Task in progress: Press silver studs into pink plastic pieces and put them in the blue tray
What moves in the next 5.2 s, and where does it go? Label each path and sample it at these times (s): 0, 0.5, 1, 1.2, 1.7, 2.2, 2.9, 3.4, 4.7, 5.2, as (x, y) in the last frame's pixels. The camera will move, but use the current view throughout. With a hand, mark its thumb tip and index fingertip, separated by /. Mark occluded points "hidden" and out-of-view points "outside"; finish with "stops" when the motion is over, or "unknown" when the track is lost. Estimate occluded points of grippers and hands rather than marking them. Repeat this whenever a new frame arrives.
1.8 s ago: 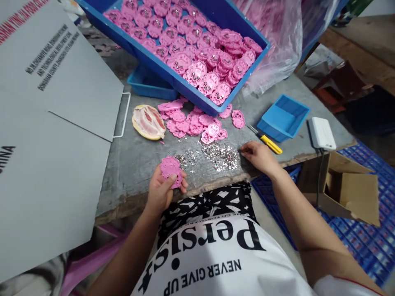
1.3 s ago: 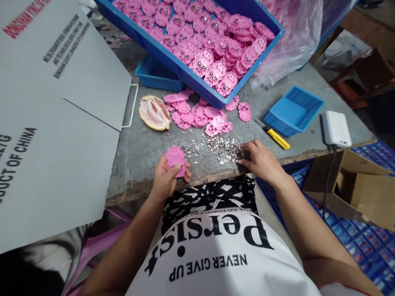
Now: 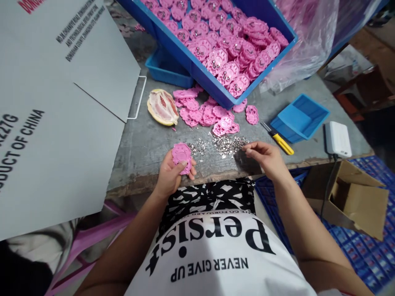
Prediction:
pink plastic piece: (181, 157) (181, 157) (182, 157) (182, 158) (182, 158) (182, 157) (183, 157) (184, 157) (182, 163) (176, 172)
left hand: (189, 161)/(185, 154) (189, 161)/(185, 154) (190, 161)/(185, 154) (189, 161)/(185, 154) (189, 161)/(186, 154) (189, 161)/(186, 154) (189, 161)/(186, 155) (190, 160)/(186, 154) (170, 155)/(191, 159) (174, 171)/(183, 168)
right hand: (244, 150)/(242, 149) (243, 156)/(235, 158) (231, 158)/(228, 157) (230, 154)/(226, 153) (248, 155)/(243, 153) (237, 150)/(234, 142) (254, 149)/(249, 144) (257, 141)/(252, 135) (213, 155)/(210, 146) (203, 135)/(200, 135)

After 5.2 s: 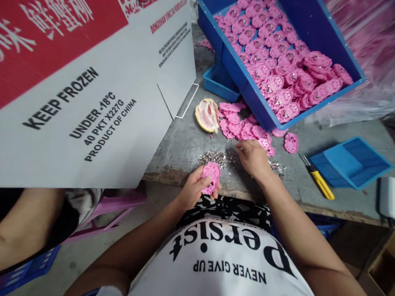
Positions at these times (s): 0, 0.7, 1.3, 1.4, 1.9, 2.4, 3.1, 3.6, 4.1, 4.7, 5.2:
pink plastic piece: (210, 177) (197, 178) (187, 179) (189, 180) (189, 179) (190, 179) (183, 177) (185, 164) (176, 162) (185, 167) (181, 167)
left hand: (211, 176)/(215, 175) (201, 178)/(203, 175) (192, 179)/(194, 175) (193, 180)/(194, 176) (193, 180)/(195, 176) (194, 180)/(195, 175) (189, 177)/(189, 171) (193, 163)/(190, 158) (185, 160)/(180, 156) (193, 165)/(189, 160) (190, 167)/(185, 162)
right hand: (238, 149)/(234, 148) (225, 147)/(222, 147) (210, 149)/(208, 149) (212, 148)/(208, 147) (226, 163)/(219, 163) (222, 176)/(214, 171) (207, 171)/(201, 165) (218, 173)/(212, 170) (209, 165)/(208, 166) (215, 160)/(212, 162) (209, 171)/(210, 171)

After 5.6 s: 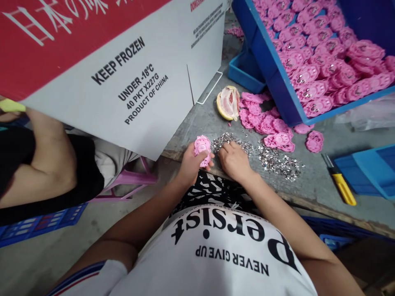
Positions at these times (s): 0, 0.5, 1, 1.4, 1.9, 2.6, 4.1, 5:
pink plastic piece: (202, 150) (214, 150) (214, 148) (218, 148) (221, 151) (221, 148) (216, 148) (227, 154)
left hand: (211, 150)/(206, 146) (222, 162)/(216, 147) (222, 158)/(215, 149) (227, 160)/(221, 149) (237, 159)/(226, 151) (233, 158)/(225, 148) (233, 155)/(220, 148) (216, 137)/(238, 141)
right hand: (220, 153)/(220, 157) (226, 159)/(226, 164) (227, 160)/(224, 163) (231, 159)/(227, 160) (237, 156)/(235, 159) (235, 159)/(232, 162) (230, 156)/(231, 158) (237, 154)/(238, 161)

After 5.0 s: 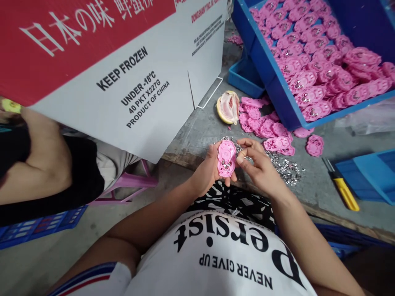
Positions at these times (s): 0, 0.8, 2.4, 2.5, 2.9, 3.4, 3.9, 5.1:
pink plastic piece: (226, 158) (232, 164) (352, 70) (360, 53) (331, 54) (327, 53) hidden hidden
pink plastic piece: hidden hidden hidden hidden hidden hidden (246, 101) (231, 147)
left hand: (214, 140)/(237, 145) (224, 143)/(237, 143) (209, 148)/(205, 143) (208, 149)/(203, 144) unknown
right hand: (236, 157)/(238, 164) (236, 164)/(239, 170) (361, 63)/(375, 61) (371, 43)/(390, 39) (334, 50)/(344, 48) (331, 60)/(340, 60) (251, 101)/(250, 94) (236, 158)/(238, 157)

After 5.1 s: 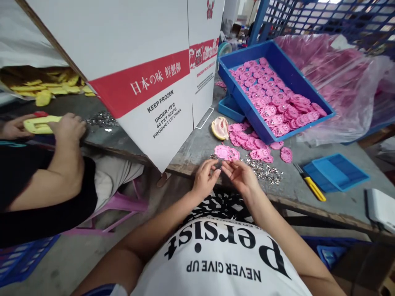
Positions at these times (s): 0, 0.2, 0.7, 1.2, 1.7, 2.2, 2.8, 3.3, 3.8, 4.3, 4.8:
pink plastic piece: (226, 153) (214, 167) (204, 170) (210, 169) (219, 166) (224, 166) (229, 166) (227, 163) (228, 165) stops
left hand: (218, 169)/(218, 162) (217, 167)/(219, 165) (207, 166)/(207, 166) (216, 165)/(215, 166) (230, 171)/(224, 169) (237, 174)/(230, 170) (223, 153)/(235, 163) (233, 164)/(233, 156) (235, 176)/(235, 158) (237, 178)/(231, 162) (236, 176)/(232, 162)
right hand: (231, 160)/(233, 161) (212, 181)/(213, 180) (241, 171)/(238, 170) (239, 172)/(237, 171) (236, 171)/(236, 172) (233, 173)/(232, 176) (235, 169)/(239, 175) (237, 166)/(238, 172) (236, 168)/(238, 175) stops

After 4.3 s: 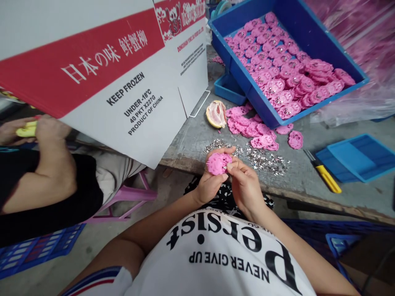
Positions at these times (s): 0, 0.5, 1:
left hand: (229, 175)/(224, 156) (228, 173)/(226, 156) (215, 167)/(216, 146)
right hand: (227, 165)/(229, 174) (225, 166)/(230, 170) (247, 163)/(249, 166)

